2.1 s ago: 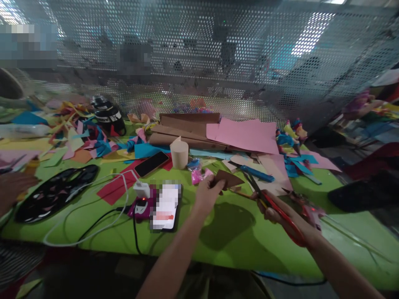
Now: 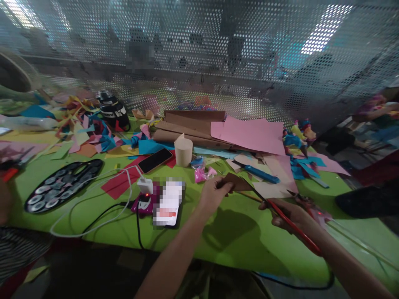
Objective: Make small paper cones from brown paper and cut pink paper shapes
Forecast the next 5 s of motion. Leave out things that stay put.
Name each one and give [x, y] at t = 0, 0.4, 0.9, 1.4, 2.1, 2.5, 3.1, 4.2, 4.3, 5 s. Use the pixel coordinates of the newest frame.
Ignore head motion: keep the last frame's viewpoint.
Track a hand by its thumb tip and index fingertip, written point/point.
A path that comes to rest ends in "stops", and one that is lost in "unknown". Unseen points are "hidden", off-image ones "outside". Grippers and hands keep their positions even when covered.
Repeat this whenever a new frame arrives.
red-handled scissors: [282, 214] [281, 213] [280, 214] [279, 213] [277, 213] [278, 213] [285, 176] [285, 165] stops
left hand: [233, 184]/[233, 186] [233, 183]/[232, 188] [235, 183]/[233, 189] [237, 186]/[234, 192] [238, 187]/[234, 194] [240, 188]/[235, 194] [236, 183]/[235, 188] [236, 181]/[237, 184] [238, 184]/[237, 183] [236, 182]/[232, 179]
right hand: [266, 218]/[260, 211] [266, 220]/[262, 212] [266, 219]/[263, 213] [266, 220]/[260, 210] [264, 220]/[260, 211] [263, 220]/[260, 212] [280, 177]/[273, 168] [249, 177]/[246, 177] [250, 178]/[246, 177] [247, 183]/[245, 169]

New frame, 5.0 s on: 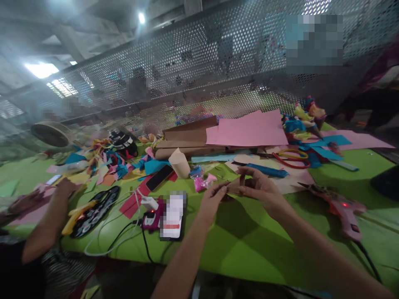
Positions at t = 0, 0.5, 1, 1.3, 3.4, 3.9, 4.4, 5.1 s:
red-handled scissors: [286, 157] [286, 157] [286, 157] [286, 157] [256, 203] [252, 203] [248, 204] [247, 203]
small brown paper piece: [233, 187] [234, 189] [235, 192] [228, 191] [218, 188] stops
left hand: [229, 187]/[230, 183] [232, 188]/[232, 187] [245, 206]/[235, 183] [225, 184]/[225, 181] [212, 182]/[215, 180] stops
right hand: [238, 186]/[239, 171] [237, 187]/[237, 171] [242, 190]/[238, 173] [235, 190]/[235, 174] [250, 211]/[245, 193] unknown

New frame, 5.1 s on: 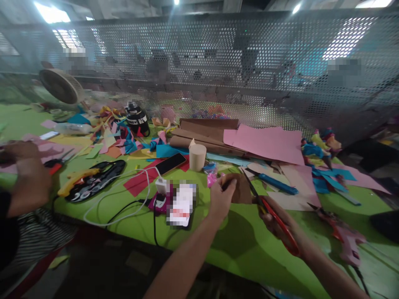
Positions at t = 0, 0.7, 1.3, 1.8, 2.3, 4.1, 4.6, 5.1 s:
red-handled scissors: [267, 208] [276, 212] [283, 218] [286, 219] [288, 220] [278, 211] [280, 212] [282, 214]
small brown paper piece: [239, 188] [240, 191] [242, 193] [243, 195] [244, 196] [246, 192] stops
left hand: [236, 180]/[236, 179] [237, 180]/[236, 180] [239, 181]/[238, 183] [242, 182]/[241, 184] [244, 183]/[242, 185] [244, 184]/[237, 182] unknown
right hand: [258, 211]/[251, 202] [263, 215]/[260, 210] [270, 222]/[265, 214] [273, 223]/[270, 216] [276, 226]/[272, 217] [267, 212]/[260, 207] [265, 213]/[260, 208] [268, 216]/[262, 210]

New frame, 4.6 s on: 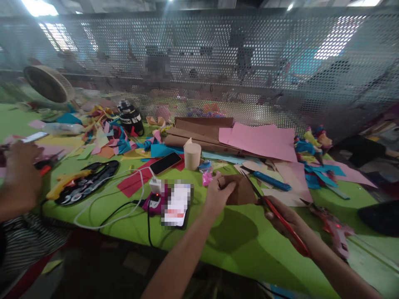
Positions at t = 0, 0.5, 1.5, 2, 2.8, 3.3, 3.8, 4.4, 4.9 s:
red-handled scissors: [273, 209] [275, 211] [279, 215] [281, 216] [284, 218] [284, 219] [284, 220] [284, 219] [294, 183]
small brown paper piece: [240, 190] [239, 190] [237, 193] [238, 194] [239, 196] [240, 197] [240, 198] [242, 199] [240, 195]
right hand: [259, 211]/[254, 205] [261, 214]/[256, 207] [266, 221]/[263, 216] [268, 224]/[263, 217] [272, 226]/[265, 215] [272, 224]/[265, 219] [273, 229]/[266, 217] [272, 225]/[266, 220] [291, 186]/[285, 179]

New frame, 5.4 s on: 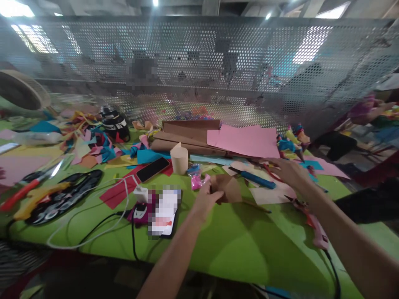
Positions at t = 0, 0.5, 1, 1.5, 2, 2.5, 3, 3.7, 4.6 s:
left hand: [226, 192]/[223, 181] [227, 194]/[221, 182] [228, 193]/[222, 184] [222, 184]/[227, 188] [231, 191]/[230, 185] [231, 190]/[229, 186] [227, 187]/[224, 190] [224, 187]/[226, 191] [234, 192]/[231, 183]
right hand: [267, 167]/[260, 161] [237, 193]/[233, 192] [233, 194]/[231, 197] [236, 187]/[238, 192] [239, 186]/[240, 192] [237, 186]/[237, 191] [233, 189]/[233, 192] [231, 192]/[233, 194] [241, 185]/[247, 176]

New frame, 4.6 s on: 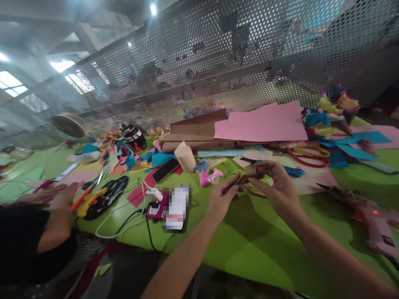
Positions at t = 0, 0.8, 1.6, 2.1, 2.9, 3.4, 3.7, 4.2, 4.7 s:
left hand: [241, 186]/[240, 176] [235, 183]/[236, 180] [236, 183]/[232, 183] [239, 186]/[239, 177] [236, 185]/[240, 189] [234, 183]/[237, 189] [234, 184]/[237, 190] [236, 185]/[239, 189] [228, 180]/[230, 188]
right hand: [249, 177]/[256, 167] [250, 178]/[252, 173] [251, 175]/[257, 169] [251, 177]/[253, 172] [247, 181]/[249, 175] [244, 179]/[247, 180] [246, 177]/[247, 182] [245, 178]/[244, 186] [257, 170]/[257, 177]

